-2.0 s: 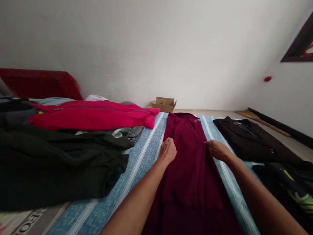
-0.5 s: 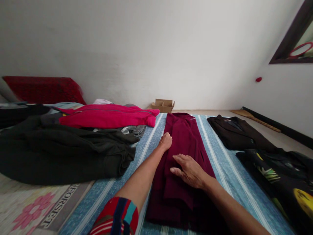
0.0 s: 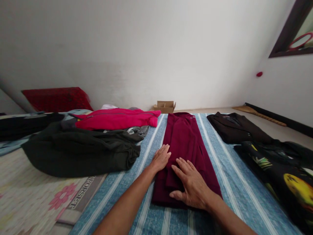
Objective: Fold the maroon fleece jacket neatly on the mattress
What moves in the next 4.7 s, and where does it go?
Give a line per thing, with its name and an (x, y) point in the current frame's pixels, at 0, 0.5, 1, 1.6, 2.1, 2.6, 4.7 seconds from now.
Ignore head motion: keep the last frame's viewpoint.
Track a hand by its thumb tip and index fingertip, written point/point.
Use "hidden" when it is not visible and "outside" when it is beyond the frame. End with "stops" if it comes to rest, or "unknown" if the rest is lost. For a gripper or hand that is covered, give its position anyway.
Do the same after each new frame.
left hand: (170, 153)/(170, 147) (170, 168)/(171, 160) (169, 178)/(169, 167) (165, 170)/(167, 163) (170, 156)/(171, 150) (170, 159)/(172, 153) unknown
right hand: (171, 197)/(172, 167) (177, 194)/(171, 173) (178, 193)/(171, 174) (175, 193)/(171, 173) (173, 195)/(170, 174) unknown

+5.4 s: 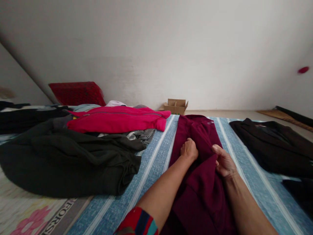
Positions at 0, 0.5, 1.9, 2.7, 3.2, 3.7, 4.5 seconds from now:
maroon fleece jacket: (200, 168) (199, 167) (200, 167) (199, 168) (196, 171) (199, 175) (205, 182)
left hand: (192, 148)/(191, 144) (191, 142)/(191, 142) (194, 141)/(194, 139) (189, 141)/(191, 136) (193, 141)/(190, 138) (194, 149)/(194, 141) (191, 174)/(195, 155)
right hand: (212, 148)/(217, 153) (213, 146)/(218, 152) (209, 146)/(215, 152) (208, 147)/(213, 152) (208, 148)/(213, 154) (205, 149)/(210, 153) (192, 205)/(199, 205)

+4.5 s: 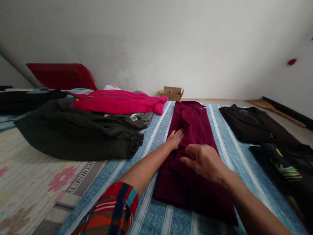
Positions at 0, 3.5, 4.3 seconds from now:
maroon fleece jacket: (193, 149) (187, 140) (189, 141)
left hand: (183, 146)/(186, 133) (189, 104)/(187, 102) (196, 115)/(192, 113)

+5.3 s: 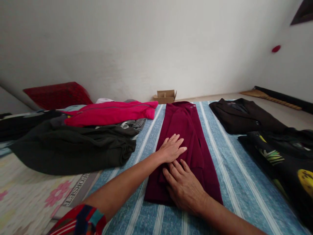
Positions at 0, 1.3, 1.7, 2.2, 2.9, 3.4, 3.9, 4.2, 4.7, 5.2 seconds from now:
left hand: (186, 148)/(184, 140) (180, 186)/(180, 164) (179, 192)/(180, 168) unknown
right hand: (167, 186)/(161, 170) (184, 193)/(182, 167) (183, 191)/(182, 167) (182, 191)/(181, 168) (185, 194)/(179, 176) (182, 204)/(177, 179) (198, 198)/(199, 171) (225, 174)/(225, 167) (222, 175)/(222, 171) (220, 187)/(219, 180)

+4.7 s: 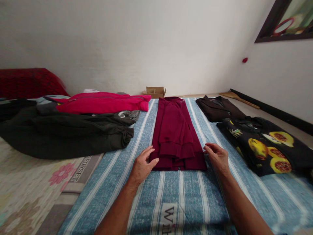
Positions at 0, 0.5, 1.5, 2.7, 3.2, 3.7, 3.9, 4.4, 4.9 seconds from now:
left hand: (157, 158)/(156, 150) (152, 155)/(153, 150) (196, 187)/(189, 171) (200, 177)/(199, 166) (202, 176)/(202, 167) (202, 176)/(201, 166) (202, 176)/(201, 166) (203, 176)/(204, 166) (204, 176)/(204, 168)
right hand: (204, 146)/(205, 145) (203, 154)/(202, 152) (204, 158)/(202, 156) (204, 157)/(203, 154) (205, 155)/(204, 153) (205, 155)/(205, 153) (205, 155)/(205, 153) (203, 161)/(201, 157) (199, 169)/(197, 160)

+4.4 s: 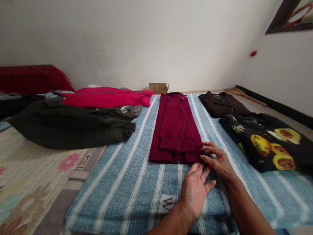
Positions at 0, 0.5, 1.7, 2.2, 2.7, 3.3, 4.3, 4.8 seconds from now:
left hand: (201, 170)/(203, 160) (202, 169)/(202, 162) (194, 157)/(198, 161) (192, 157)/(194, 160) (192, 158)/(195, 164) (192, 159)/(198, 167) (154, 162)/(150, 152) (152, 162)/(151, 151)
right hand: (202, 156)/(201, 151) (198, 162)/(196, 154) (203, 159)/(201, 165) (205, 160)/(201, 160) (205, 157)/(200, 151) (206, 159)/(200, 149) (206, 158)/(202, 149) (209, 158)/(204, 148)

